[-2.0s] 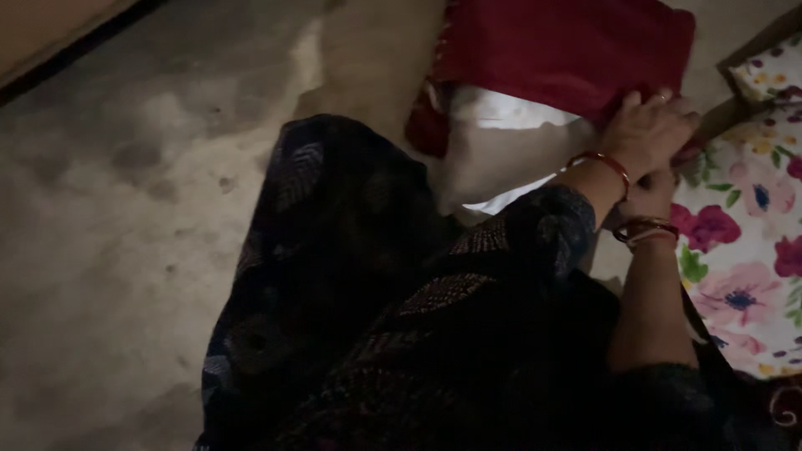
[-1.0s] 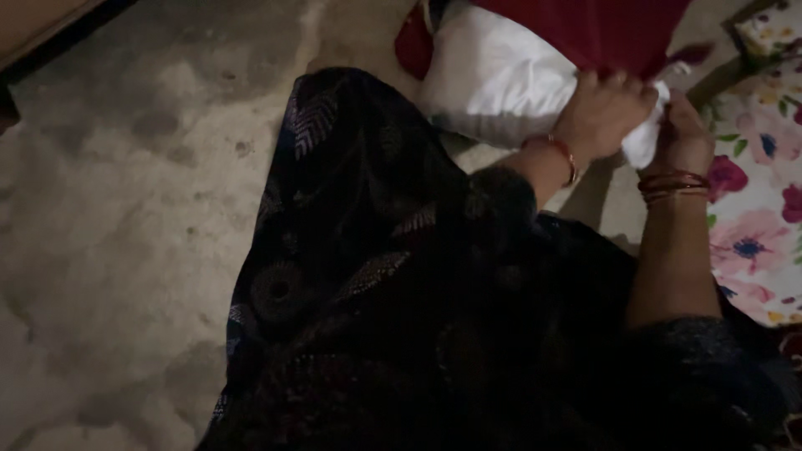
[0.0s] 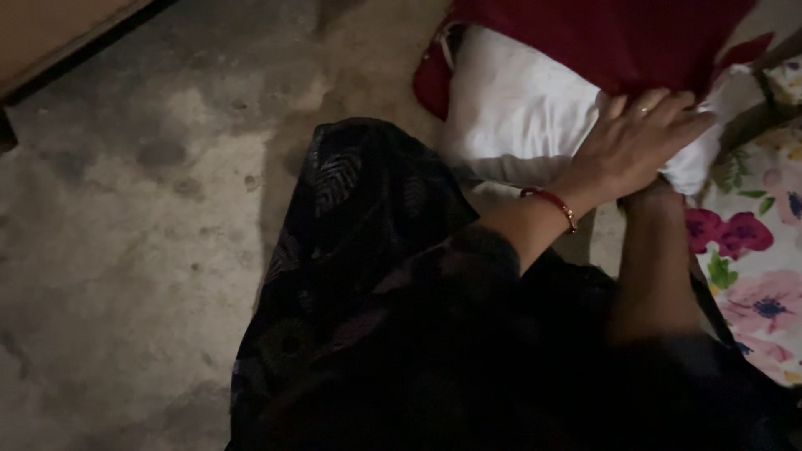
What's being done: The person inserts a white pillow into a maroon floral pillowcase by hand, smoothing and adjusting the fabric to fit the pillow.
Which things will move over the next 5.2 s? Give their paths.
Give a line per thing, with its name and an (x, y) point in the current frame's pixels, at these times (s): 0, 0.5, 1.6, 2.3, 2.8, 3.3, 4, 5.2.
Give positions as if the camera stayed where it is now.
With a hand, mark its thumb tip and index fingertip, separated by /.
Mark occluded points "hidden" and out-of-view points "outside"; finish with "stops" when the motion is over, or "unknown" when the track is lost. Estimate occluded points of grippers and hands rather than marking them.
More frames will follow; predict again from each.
white pillow: (554, 106) (591, 115) (603, 138) (530, 110) (526, 107) (550, 106) (546, 105) (631, 141)
maroon pillowcase: (614, 40) (661, 68) (626, 72) (533, 32) (517, 19) (545, 24) (544, 11) (633, 60)
left hand: (661, 149)/(713, 114) (710, 153)/(721, 128) (561, 112)/(579, 74) (477, 46)/(484, 16) (461, 34)/(441, 16) (474, 52)/(462, 17) (456, 52)/(452, 20) (545, 100)/(560, 91)
right hand: (630, 125)/(632, 111) (700, 207)/(731, 198) (511, 172)/(545, 148) (453, 135)/(496, 74) (446, 124)/(472, 63) (464, 108)/(481, 47) (467, 90)/(489, 62) (599, 165)/(601, 149)

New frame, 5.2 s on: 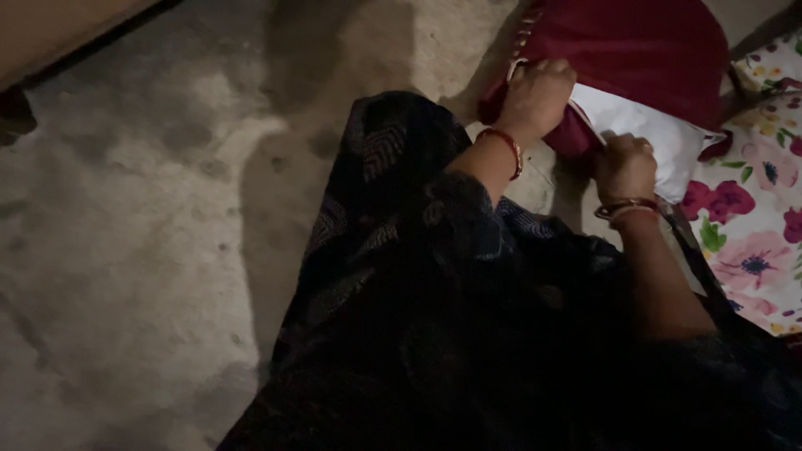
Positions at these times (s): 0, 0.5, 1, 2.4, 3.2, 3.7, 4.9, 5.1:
white pillow: (633, 125) (601, 100) (623, 118) (647, 117) (660, 122) (671, 136) (563, 105) (585, 98)
maroon pillowcase: (633, 53) (640, 49) (659, 50) (666, 45) (659, 41) (643, 29) (638, 65) (655, 78)
left hand: (554, 90)/(567, 83) (663, 133)/(667, 128) (755, 116)/(764, 104) (578, 47)/(583, 44) (580, 53)/(582, 53) (560, 60)/(555, 57) (604, 166)/(612, 151) (630, 156)/(634, 148)
right hand: (604, 149)/(604, 134) (645, 154)/(655, 140) (701, 104)/(722, 91) (560, 140)/(576, 104) (572, 85)/(576, 78) (590, 63)/(584, 63) (657, 144)/(662, 141) (650, 157)/(669, 150)

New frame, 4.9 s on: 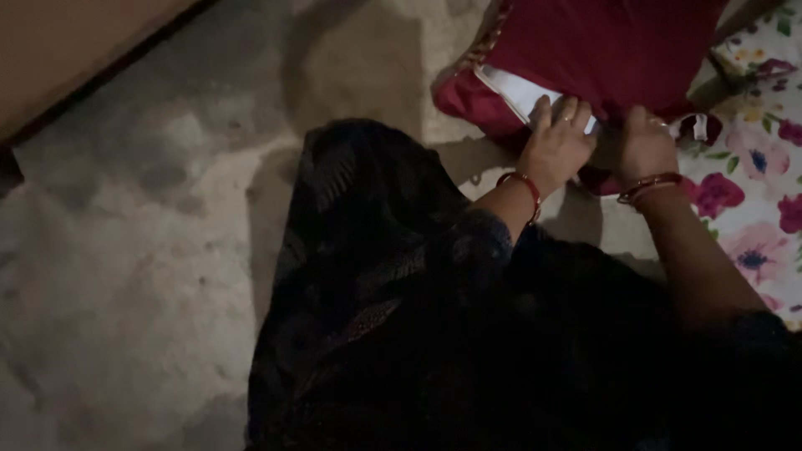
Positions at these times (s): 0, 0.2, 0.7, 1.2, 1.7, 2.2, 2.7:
white pillow: (533, 98) (552, 90) (566, 108) (563, 123) (558, 99) (551, 115) (559, 118)
maroon pillowcase: (601, 53) (619, 64) (629, 75) (635, 69) (617, 54) (604, 57) (623, 52)
left hand: (572, 155)/(581, 140) (598, 144)/(603, 135) (620, 156)/(657, 130) (638, 151)/(682, 115) (642, 139)/(681, 99) (626, 138)/(652, 104) (637, 149)/(678, 126)
right hand: (632, 130)/(637, 127) (623, 144)/(640, 136) (672, 151)/(685, 137) (682, 162)/(725, 147) (652, 153)/(661, 160) (635, 183)/(638, 171) (604, 191)/(608, 182)

